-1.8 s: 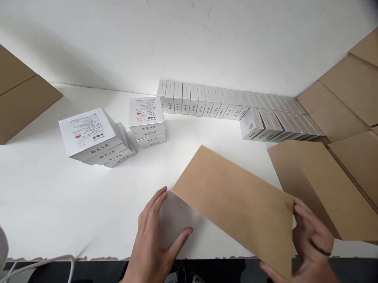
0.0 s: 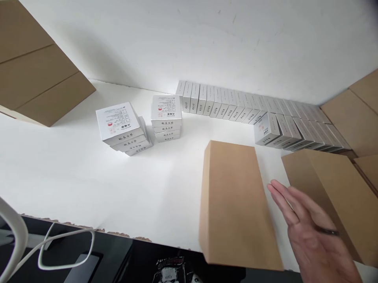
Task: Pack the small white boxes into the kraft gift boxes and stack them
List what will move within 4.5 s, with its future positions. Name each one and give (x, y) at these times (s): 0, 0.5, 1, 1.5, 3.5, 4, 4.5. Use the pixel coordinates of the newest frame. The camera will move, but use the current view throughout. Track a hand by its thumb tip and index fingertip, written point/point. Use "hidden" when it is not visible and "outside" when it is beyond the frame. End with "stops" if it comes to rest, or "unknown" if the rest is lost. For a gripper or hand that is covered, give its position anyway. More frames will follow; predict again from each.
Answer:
kraft gift box: (236, 204) (245, 206) (252, 189) (249, 197) hidden (240, 184) (240, 184)
small white box: (119, 123) (119, 123) (119, 123) (119, 123) (119, 123) (119, 123) (174, 140)

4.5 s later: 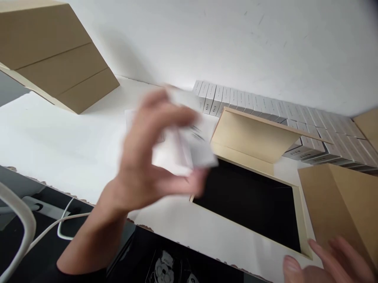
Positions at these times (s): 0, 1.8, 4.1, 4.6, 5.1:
kraft gift box: (251, 189) (235, 192) hidden (236, 198) (236, 194)
small white box: (190, 134) (205, 214) hidden hidden hidden
small white box: hidden (116, 129) (208, 212) stops
small white box: (147, 137) (147, 137) (160, 160) (154, 157) (254, 213)
left hand: (196, 157)/(192, 128) (145, 142)/(109, 106) (155, 164)/(141, 166) (154, 173)/(140, 159) (246, 245)/(245, 228)

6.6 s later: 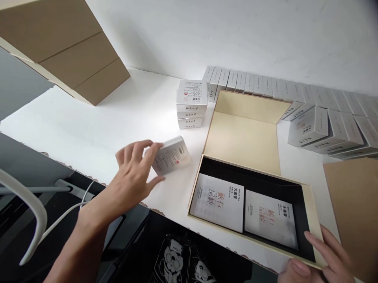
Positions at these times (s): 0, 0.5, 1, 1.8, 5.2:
kraft gift box: hidden hidden (248, 185) (247, 178) (241, 226)
small white box: (171, 156) (177, 165) (156, 145) (284, 222) hidden
left hand: (158, 167)/(164, 146) (174, 192)/(172, 189) (159, 167)/(149, 145) (247, 258)/(286, 203) (170, 221)/(168, 192)

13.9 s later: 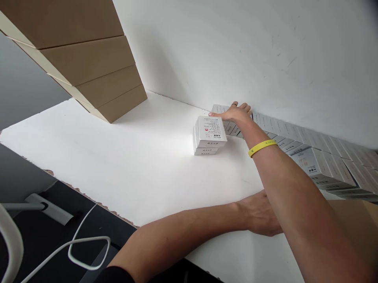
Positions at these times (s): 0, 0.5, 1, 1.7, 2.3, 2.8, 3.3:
bunch of four small white boxes: (224, 116) (237, 110) (257, 101) (250, 146) (238, 133) (246, 138) (238, 140)
left hand: (294, 224)/(292, 223) (284, 222)/(283, 225) (282, 219)/(289, 208) (281, 219)/(287, 208) (282, 220)/(285, 210) stops

